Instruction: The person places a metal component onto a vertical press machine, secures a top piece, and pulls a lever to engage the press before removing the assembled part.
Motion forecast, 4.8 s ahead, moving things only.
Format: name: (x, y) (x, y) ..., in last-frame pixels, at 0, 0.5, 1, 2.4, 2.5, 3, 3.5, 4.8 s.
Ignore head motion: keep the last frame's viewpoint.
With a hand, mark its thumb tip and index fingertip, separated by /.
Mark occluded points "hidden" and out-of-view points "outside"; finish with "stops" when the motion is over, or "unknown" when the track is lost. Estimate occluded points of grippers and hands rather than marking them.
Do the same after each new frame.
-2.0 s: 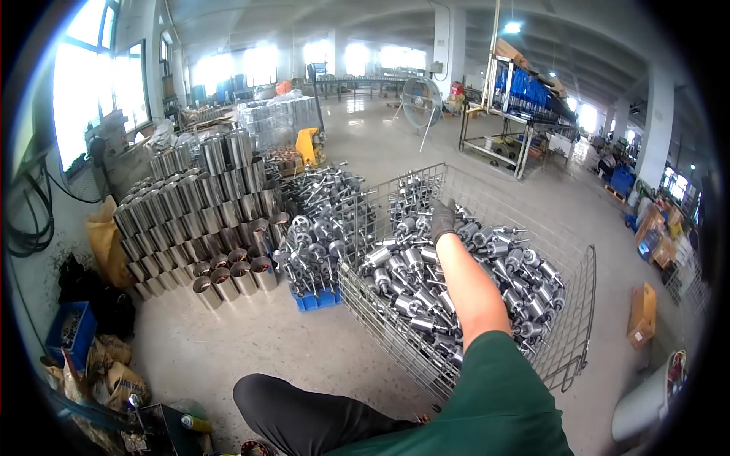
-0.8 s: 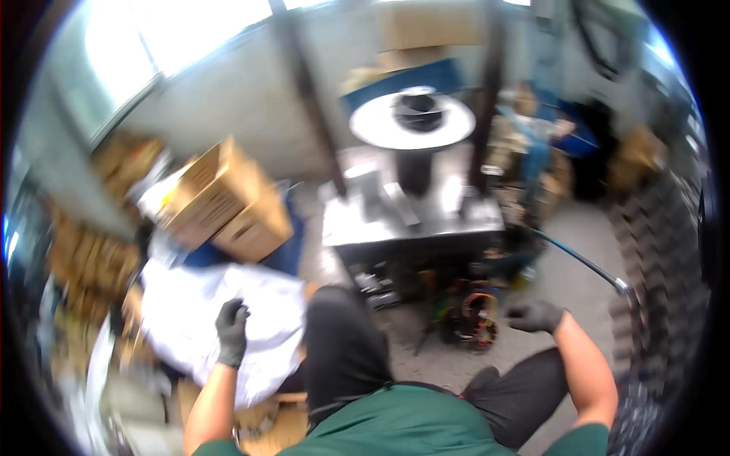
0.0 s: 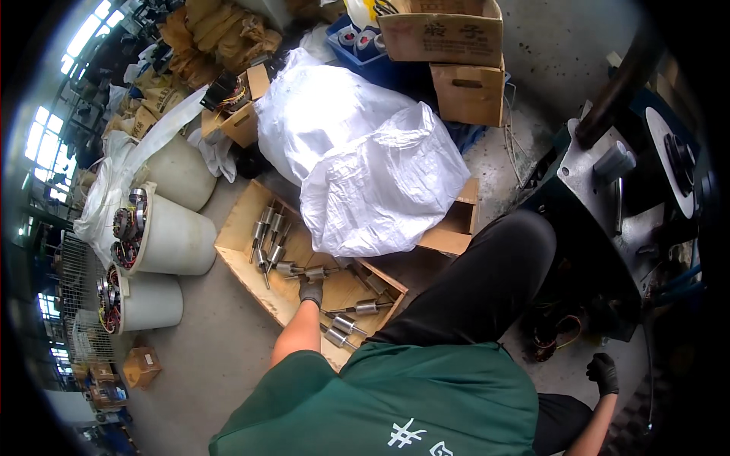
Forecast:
steel rotor with shaft: (316, 274) (329, 271) (282, 261) (614, 298) (615, 298) (620, 290) (644, 257) (636, 259)
small ring bearing: hidden hidden hidden (653, 256) (647, 270) (628, 267) (627, 206) (617, 207)
small ring bearing: hidden hidden hidden hidden (656, 256) (656, 256) (650, 255) (616, 295)
left hand: (326, 275)/(316, 276) (328, 264)/(323, 275) (277, 253)/(281, 252) (596, 315)/(597, 295) (597, 317)/(598, 296) (606, 301)/(606, 284) (622, 247)/(623, 249) (622, 253)/(616, 251)
right hand: (596, 363)/(594, 358) (594, 372)/(593, 369) (620, 342)/(622, 332) (647, 267)/(654, 260) (644, 273)/(648, 263) (627, 281)/(632, 263) (643, 260)/(648, 255) (616, 297)/(624, 285)

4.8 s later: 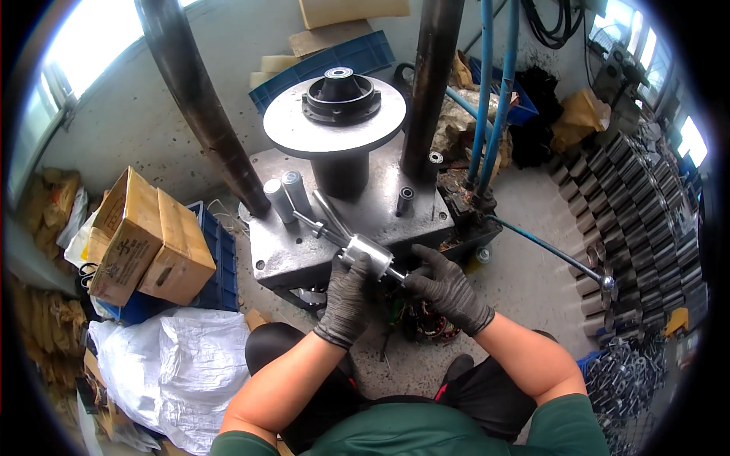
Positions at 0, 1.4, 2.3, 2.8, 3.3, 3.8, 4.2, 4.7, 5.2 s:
steel rotor with shaft: (367, 255) (391, 273) (399, 288) (401, 281) (403, 290) (378, 259) (302, 50) (330, 55) (329, 47)
long steel sleeve tube: (331, 213) (331, 213) (331, 213) (331, 210) (347, 231) (324, 187) outside outside outside
blue press lever with ball knob: (549, 247) (547, 243) (551, 250) (551, 250) (551, 250) (541, 244) (533, 240) (545, 245) (540, 244)
small ring bearing: (318, 229) (364, 242) (372, 255) (369, 252) (375, 258) hidden hidden hidden hidden
small ring bearing: (405, 279) (412, 301) (414, 311) (420, 306) (418, 314) hidden hidden hidden hidden
left hand: (363, 255)/(367, 248) (400, 272)/(384, 257) (408, 289)/(394, 272) (411, 277)/(396, 264) (413, 290)/(394, 270) (389, 267)/(377, 231) (335, 63)/(310, 24) (334, 54)/(324, 22) (334, 13)/(319, 8)
right hand: (406, 282)/(413, 249) (573, 266)/(576, 246) (450, 254)/(445, 240) (359, 233)/(338, 232) (380, 262)/(368, 256) (563, 267)/(560, 254) (550, 262)/(552, 246) (550, 265)/(555, 257) (551, 269)/(554, 259)

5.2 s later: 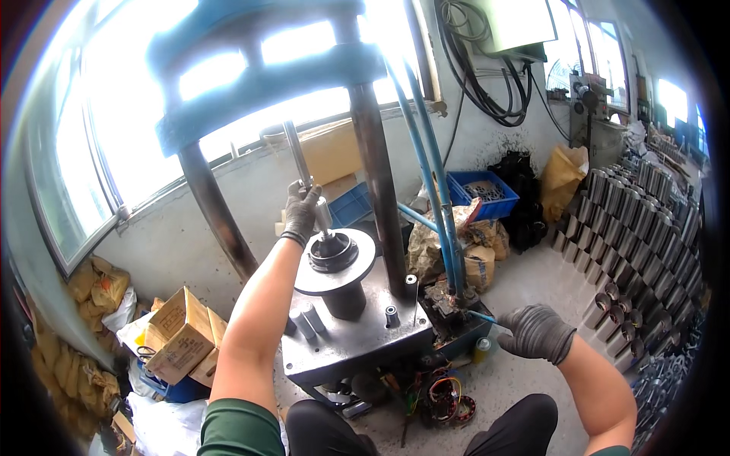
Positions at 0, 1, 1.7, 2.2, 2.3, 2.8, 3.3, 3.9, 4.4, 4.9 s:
blue press lever with ball knob: (493, 321) (500, 343) (502, 342) (501, 336) (499, 332) (503, 337) (499, 335) (491, 295) (499, 337) (500, 335)
left hand: (317, 187)/(308, 182) (311, 174)/(315, 176) (310, 171)/(314, 176) (310, 172)/(314, 176) (310, 172)/(314, 175) (311, 174)/(315, 175) (312, 173)/(315, 174) (311, 175)/(314, 177) (310, 174)/(314, 177) (303, 176)/(312, 173)
right hand: (501, 338)/(510, 328) (515, 388)/(514, 380) (518, 386)/(515, 379) (520, 376)/(517, 370) (520, 370)/(514, 363) (521, 375)/(517, 372) (521, 367)/(517, 360) (496, 261)/(501, 233) (519, 378)/(515, 370) (521, 376)/(515, 368)

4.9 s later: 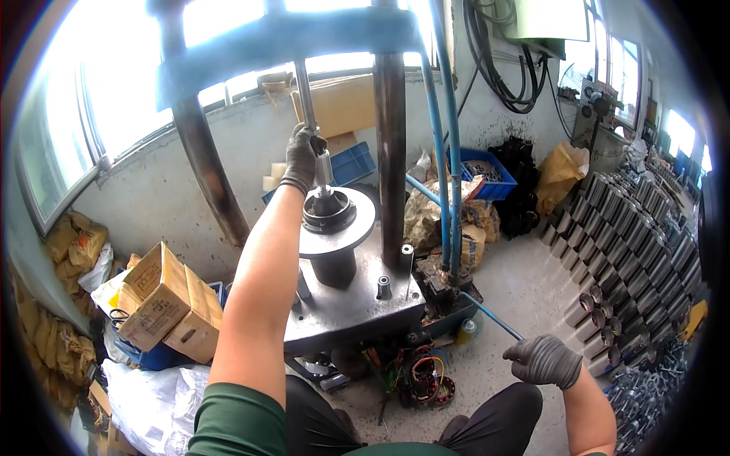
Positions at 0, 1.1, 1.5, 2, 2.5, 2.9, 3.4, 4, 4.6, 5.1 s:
blue press lever with ball knob: (497, 320) (501, 272) (499, 322) (500, 320) (500, 321) (498, 319) (498, 320) (496, 316) (497, 264) (494, 266)
left hand: (306, 126)/(316, 124) (321, 125)/(320, 128) (321, 124)/(321, 129) (320, 123)/(321, 129) (320, 124)/(321, 129) (320, 125)/(320, 131) (320, 126)/(321, 132) (320, 126)/(321, 131) (318, 126)/(320, 131) (333, 162)/(312, 136)
right hand: (517, 366)/(509, 357) (517, 225)/(514, 205) (517, 372)/(510, 361) (519, 367)/(517, 363) (519, 367)/(519, 365) (518, 365)/(520, 365) (517, 365)/(519, 363) (518, 354)/(516, 350) (498, 203)/(508, 201) (497, 202)/(505, 201)

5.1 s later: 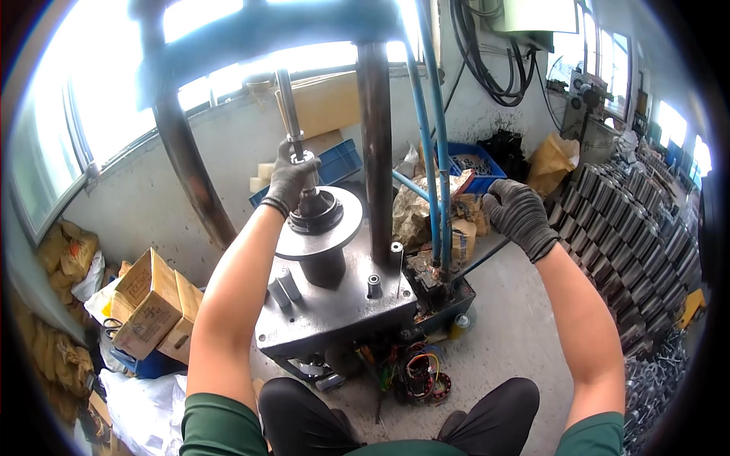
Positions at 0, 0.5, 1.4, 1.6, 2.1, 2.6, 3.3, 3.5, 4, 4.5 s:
steel rotor with shaft: (305, 171) (304, 166) (362, 359) (358, 346) (363, 356) (378, 378) (393, 384) (420, 387) (593, 444) hidden
long steel sleeve tube: (290, 105) (294, 94) (332, 297) (322, 299) (327, 308) (354, 324) (327, 316) hidden hidden hidden
blue press lever with ball knob: (481, 261) (483, 257) (496, 298) (486, 302) (494, 302) stops
small ring bearing: (297, 138) (297, 128) (344, 326) (336, 319) (341, 329) (366, 351) hidden hidden hidden hidden
small ring bearing: hidden hidden (375, 382) (371, 363) (376, 372) hidden hidden hidden hidden hidden
left hand: (313, 161)/(291, 135) (315, 166)/(302, 143) (365, 352)/(361, 338) (354, 332)/(352, 326) (363, 342)/(363, 342) (378, 373)/(377, 363) (341, 318)/(345, 318) (322, 296)/(322, 296) (337, 289)/(334, 283) (345, 289)/(341, 283)
right hand: (482, 197)/(490, 195) (488, 197)/(492, 198) (524, 291)/(525, 284) (512, 297)/(513, 289) (505, 336)/(517, 316) (381, 392)/(378, 374) (393, 401)/(391, 367) (420, 410)/(420, 375) (597, 442)/(593, 436) unknown

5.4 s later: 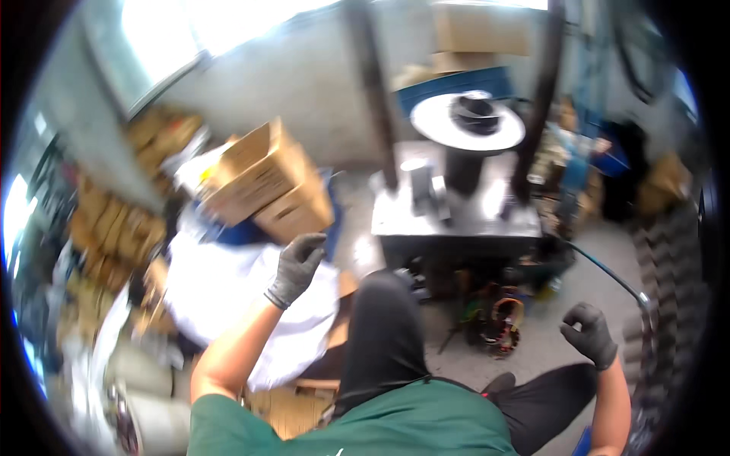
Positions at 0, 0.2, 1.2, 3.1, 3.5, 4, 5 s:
steel rotor with shaft: hidden (323, 421) (309, 414) (513, 249) (488, 231) (486, 239) (484, 204)
small ring bearing: hidden hidden hidden (503, 196) (502, 203) (505, 204) (446, 203)
left hand: (318, 252)/(320, 240) (235, 318)/(231, 309) (348, 420)/(336, 412) (519, 293)/(517, 264) (495, 261)/(489, 253) (499, 272)/(493, 262) (473, 239)/(474, 230)
right hand: (563, 326)/(567, 322) (553, 311)/(554, 308) (564, 303)/(563, 304) (530, 210)/(518, 207) (502, 212)/(503, 201) (509, 208)/(506, 202) (504, 214)/(505, 204)

